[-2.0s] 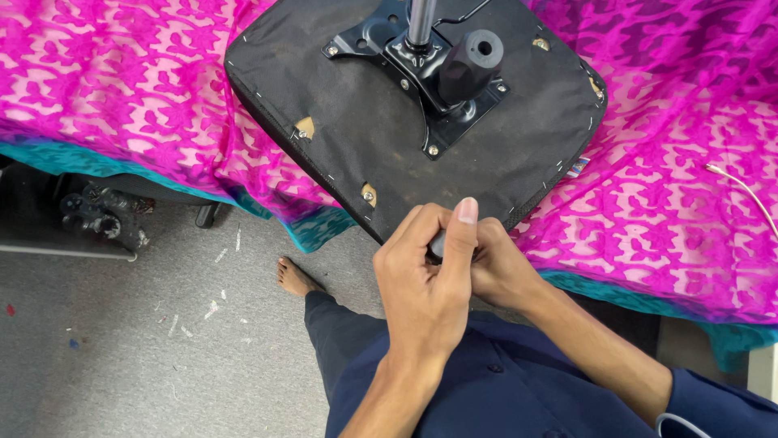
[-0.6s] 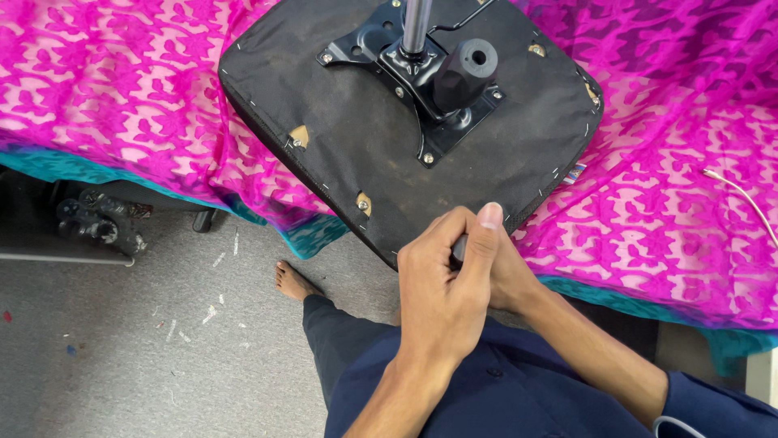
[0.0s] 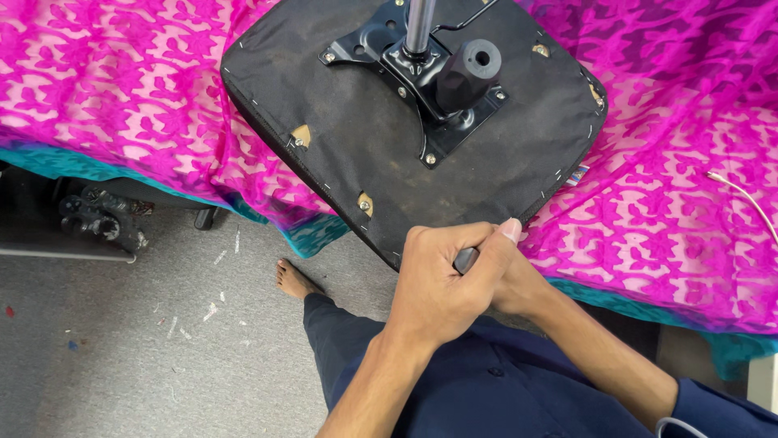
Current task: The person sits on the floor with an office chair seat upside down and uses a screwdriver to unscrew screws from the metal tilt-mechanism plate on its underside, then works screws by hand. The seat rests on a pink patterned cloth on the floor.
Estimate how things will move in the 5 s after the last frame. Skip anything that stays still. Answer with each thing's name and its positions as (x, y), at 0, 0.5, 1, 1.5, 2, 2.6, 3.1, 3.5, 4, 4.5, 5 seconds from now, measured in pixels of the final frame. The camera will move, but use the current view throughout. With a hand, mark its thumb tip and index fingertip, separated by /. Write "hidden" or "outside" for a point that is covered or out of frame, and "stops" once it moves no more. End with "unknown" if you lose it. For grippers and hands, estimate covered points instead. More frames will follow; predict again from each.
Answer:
screwdriver with dark handle and grey cap: (466, 259) (462, 258) (469, 256) (458, 247) (456, 252) (450, 245) (459, 252) (496, 258) (466, 218) (465, 235) (461, 225)
left hand: (511, 231)/(496, 268) (514, 244)/(477, 275) (522, 248)/(485, 280) (490, 205)/(483, 238) (494, 204)/(478, 264) (504, 223)/(481, 269) (511, 256)/(489, 290) (547, 274)/(509, 298) (501, 195)/(489, 220) (510, 192)/(499, 245) (502, 194)/(489, 232)
right hand: (451, 273)/(472, 276) (445, 274)/(465, 275) (453, 276)/(461, 275) (434, 258)/(445, 256) (437, 263)/(449, 263) (433, 261)/(444, 263) (435, 274)/(438, 274) (447, 276)/(431, 266) (441, 253)/(442, 244) (448, 269)/(453, 256) (443, 257)/(448, 248)

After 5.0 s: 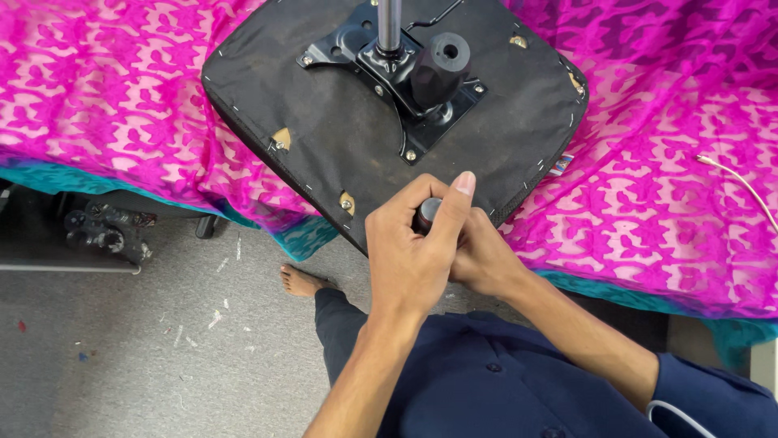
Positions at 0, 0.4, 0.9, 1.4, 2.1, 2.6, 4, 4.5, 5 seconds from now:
screwdriver with dark handle and grey cap: (429, 212) (429, 223) (427, 217) (429, 209) (432, 221) (419, 219) (439, 223) (443, 224) (433, 227)
left hand: (466, 178)/(459, 218) (462, 176)/(455, 231) (467, 188)/(450, 238) (457, 165)/(459, 220) (467, 176)/(461, 227) (450, 174)/(450, 233) (475, 183)/(466, 234) (486, 187)/(473, 241) (459, 182)/(466, 229)
right hand: (425, 247)/(430, 239) (423, 250)/(430, 239) (429, 258)/(428, 246) (427, 246)/(436, 242) (426, 244)/(437, 236) (432, 261)/(429, 258) (428, 253)/(428, 232) (424, 251)/(431, 232) (413, 249)/(424, 234)

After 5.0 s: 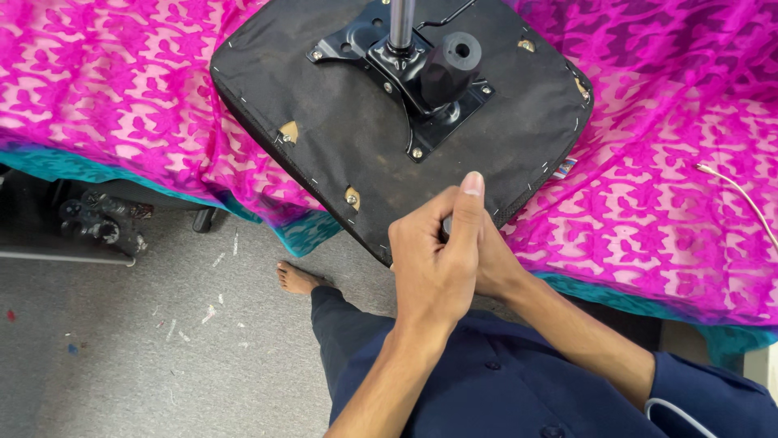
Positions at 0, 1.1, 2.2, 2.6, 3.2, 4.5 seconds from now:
screwdriver with dark handle and grey cap: (446, 226) (444, 236) (433, 205) (420, 213) (434, 217) (433, 202)
left hand: (474, 182)/(478, 229) (499, 228)/(482, 268) (480, 187)/(447, 233) (461, 178)/(441, 225) (475, 177)/(454, 236) (467, 156)/(462, 218)
right hand: (422, 249)/(432, 235) (428, 263)/(439, 256) (425, 259)/(428, 261) (427, 261)/(424, 254) (432, 252)/(438, 246) (442, 251)/(437, 244)

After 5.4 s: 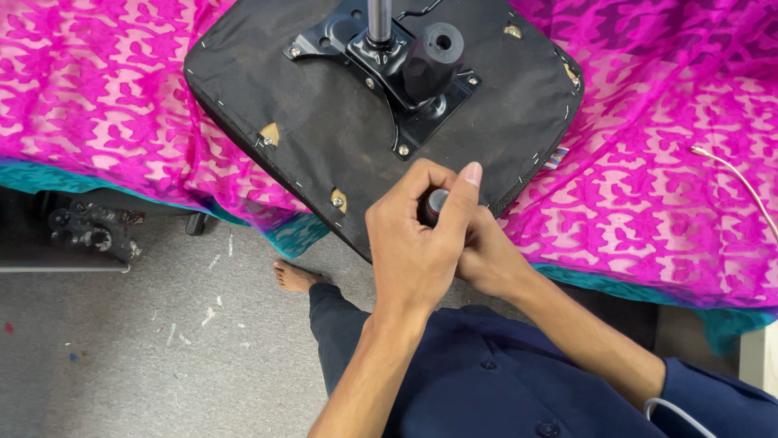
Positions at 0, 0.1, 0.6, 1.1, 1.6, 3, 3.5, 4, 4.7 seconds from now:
screwdriver with dark handle and grey cap: (435, 203) (428, 199) (411, 203) (424, 201) (431, 212) (429, 210) (425, 217) (428, 225) (442, 221)
left hand: (475, 171)/(461, 198) (460, 165)/(454, 200) (450, 162)/(440, 227) (466, 161)/(455, 219) (460, 160)/(457, 211) (477, 185)/(449, 219) (477, 179)/(457, 237) (470, 179)/(464, 231) (478, 183)/(456, 223)
right hand: (428, 235)/(431, 234) (428, 239)/(430, 242) (419, 259)/(415, 242) (427, 252)/(423, 245) (414, 240)/(429, 230) (417, 238)/(427, 212) (421, 261)/(414, 236) (418, 244)/(432, 238) (426, 239)/(433, 220)

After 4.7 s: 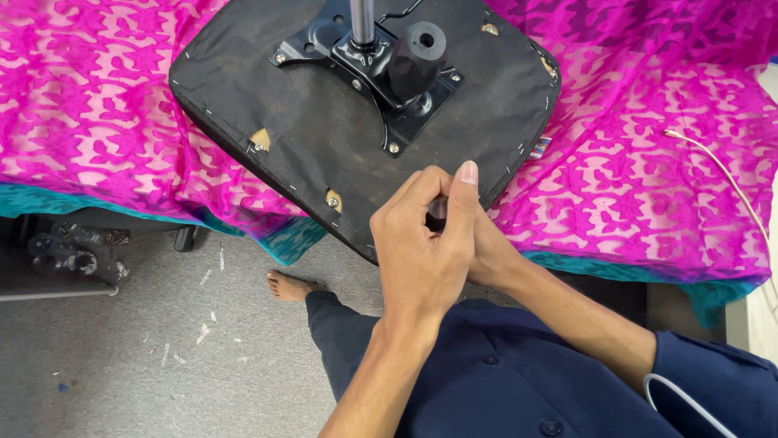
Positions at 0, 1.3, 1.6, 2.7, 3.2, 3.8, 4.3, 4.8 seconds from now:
screwdriver with dark handle and grey cap: (438, 211) (421, 201) (422, 191) (423, 195) (415, 185) (419, 194) (415, 200) (414, 201)
left hand: (470, 171)/(451, 212) (467, 157)/(442, 220) (455, 151)/(450, 191) (450, 146)/(448, 206) (444, 148)/(436, 198) (443, 140)/(452, 198) (438, 145)/(443, 209) (437, 146)/(437, 216)
right hand: (422, 233)/(426, 214) (421, 254)/(414, 246) (425, 234)/(422, 229) (426, 243)/(428, 242) (425, 242)/(416, 227) (420, 239)/(421, 231) (418, 240)/(425, 235) (421, 243)/(424, 238)

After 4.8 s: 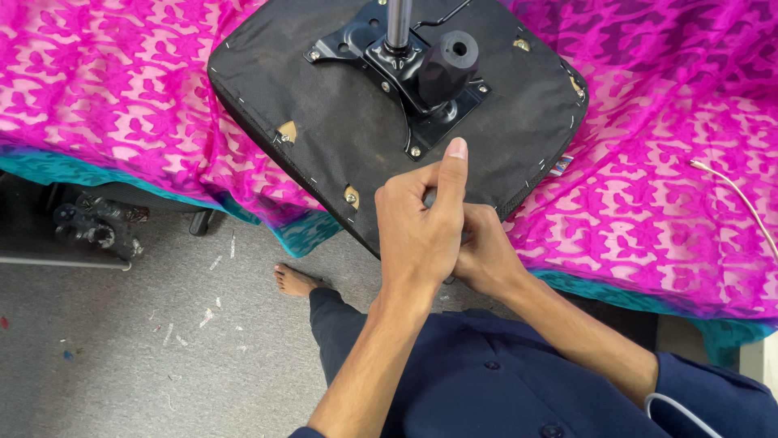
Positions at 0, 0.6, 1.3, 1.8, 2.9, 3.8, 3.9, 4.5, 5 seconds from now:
screwdriver with dark handle and grey cap: (430, 197) (427, 193) (431, 194) (439, 194) (456, 206) (440, 208) (439, 209) (431, 210) (462, 208)
left hand: (458, 145)/(451, 215) (453, 143)/(449, 198) (459, 143)/(451, 201) (468, 147)/(460, 206) (493, 156)/(487, 217) (476, 164)/(470, 221) (477, 159)/(471, 224) (452, 150)/(463, 228) (462, 146)/(475, 211)
right hand: (431, 243)/(435, 238) (438, 249)/(430, 248) (433, 250)/(430, 242) (434, 234)/(439, 230) (427, 243)/(436, 219) (432, 245)/(440, 242) (437, 248)/(437, 235) (430, 241)/(436, 236) (439, 247)/(430, 213)

